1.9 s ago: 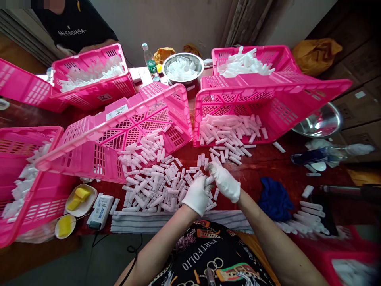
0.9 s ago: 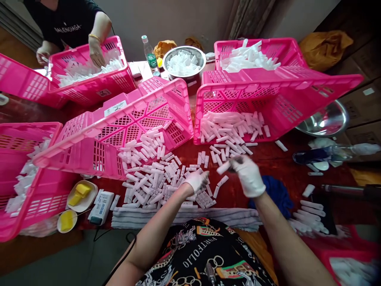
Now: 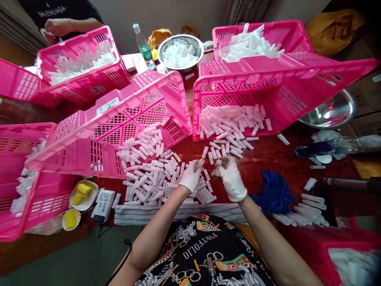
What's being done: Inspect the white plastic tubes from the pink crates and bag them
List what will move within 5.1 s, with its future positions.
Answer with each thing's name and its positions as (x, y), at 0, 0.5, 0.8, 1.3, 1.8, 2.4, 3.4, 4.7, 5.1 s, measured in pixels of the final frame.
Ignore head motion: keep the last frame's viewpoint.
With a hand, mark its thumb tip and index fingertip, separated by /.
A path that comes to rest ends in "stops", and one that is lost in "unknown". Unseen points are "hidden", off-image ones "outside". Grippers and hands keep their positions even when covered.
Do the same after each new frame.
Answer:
white plastic tube: (217, 165) (211, 174) (213, 168) hidden hidden hidden hidden hidden hidden
white plastic tube: (205, 152) (205, 152) (205, 152) (205, 152) (208, 159) (212, 169) (215, 181) (223, 173) (228, 174)
left hand: (201, 166)/(201, 161) (213, 178)/(212, 175) (213, 174)/(211, 172) (197, 152)/(195, 150) (197, 149)/(194, 143) (208, 166)/(204, 164) (219, 175)/(215, 172) (213, 169)/(220, 181) (221, 173)/(222, 181)
right hand: (216, 165)/(218, 161) (214, 161)/(211, 165) (220, 162)/(220, 165) (238, 135)/(238, 136) (209, 182)/(209, 180) (216, 160)/(218, 162) (214, 159)/(215, 165) (226, 163)/(222, 167) (226, 170)/(222, 169)

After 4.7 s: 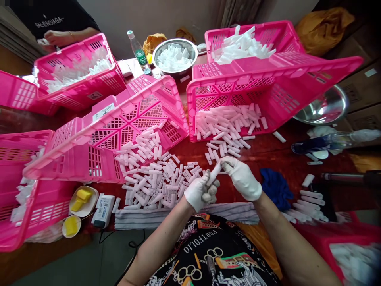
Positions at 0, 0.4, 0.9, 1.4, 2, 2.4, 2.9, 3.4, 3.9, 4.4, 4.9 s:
white plastic tube: (214, 173) (218, 173) (221, 166) hidden hidden hidden hidden hidden hidden hidden hidden
white plastic tube: (208, 158) (208, 158) (208, 158) (202, 158) (210, 169) (210, 168) (207, 170) (222, 158) hidden hidden hidden
left hand: (210, 169)/(217, 181) (217, 173)/(219, 181) (212, 170)/(212, 174) (199, 161)/(200, 158) (209, 170)/(209, 176) (209, 172)/(207, 176) (212, 171)/(211, 179) (206, 172)/(204, 169) (203, 159)/(199, 158) (225, 170)/(225, 163) (218, 169)/(215, 165)
right hand: (221, 163)/(218, 167) (222, 170)/(219, 169) (229, 157)/(231, 159) (206, 175)/(207, 176) (217, 154)/(220, 156) unknown

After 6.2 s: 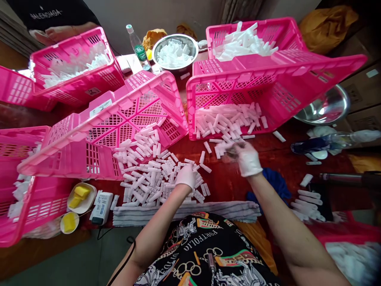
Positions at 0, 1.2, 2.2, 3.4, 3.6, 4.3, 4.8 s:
white plastic tube: hidden hidden hidden (160, 198) (171, 187) hidden hidden
left hand: (197, 173)/(195, 169) (153, 165)/(156, 161) (178, 181)/(178, 176) unknown
right hand: (231, 146)/(231, 147) (212, 180)/(213, 176) (193, 182)/(196, 178) (161, 189)/(165, 197) (172, 177)/(176, 181) unknown

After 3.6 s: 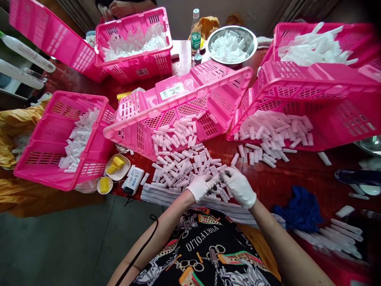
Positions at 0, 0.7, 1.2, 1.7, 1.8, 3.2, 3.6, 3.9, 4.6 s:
white plastic tube: hidden hidden hidden hidden hidden (242, 187) (260, 157) hidden hidden

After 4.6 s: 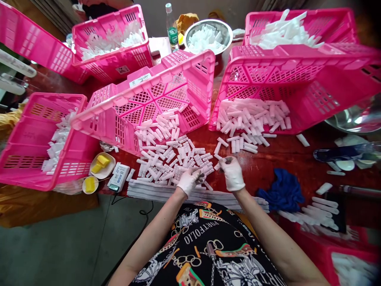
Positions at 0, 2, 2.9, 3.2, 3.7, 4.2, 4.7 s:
right hand: (219, 160)/(222, 161) (210, 156)/(213, 153) (218, 147)/(216, 150) (215, 155)/(213, 160) (224, 140)/(224, 140) (199, 144)/(199, 140) (211, 137)/(215, 138)

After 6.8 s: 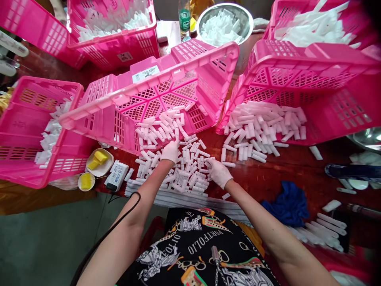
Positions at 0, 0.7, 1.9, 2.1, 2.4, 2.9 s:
white plastic tube: (177, 135) (216, 171) hidden hidden hidden hidden
white plastic tube: hidden hidden hidden (183, 154) (211, 162) (210, 163)
left hand: (178, 149)/(180, 143) (218, 174)/(216, 172) (175, 154)/(174, 155) (184, 157)/(183, 153) (211, 167)/(209, 164) (212, 169)/(209, 173)
right hand: (209, 166)/(207, 163) (225, 157)/(216, 157) (207, 163)/(210, 165) (210, 158)/(210, 155) (220, 152)/(227, 149) (217, 156)/(216, 163)

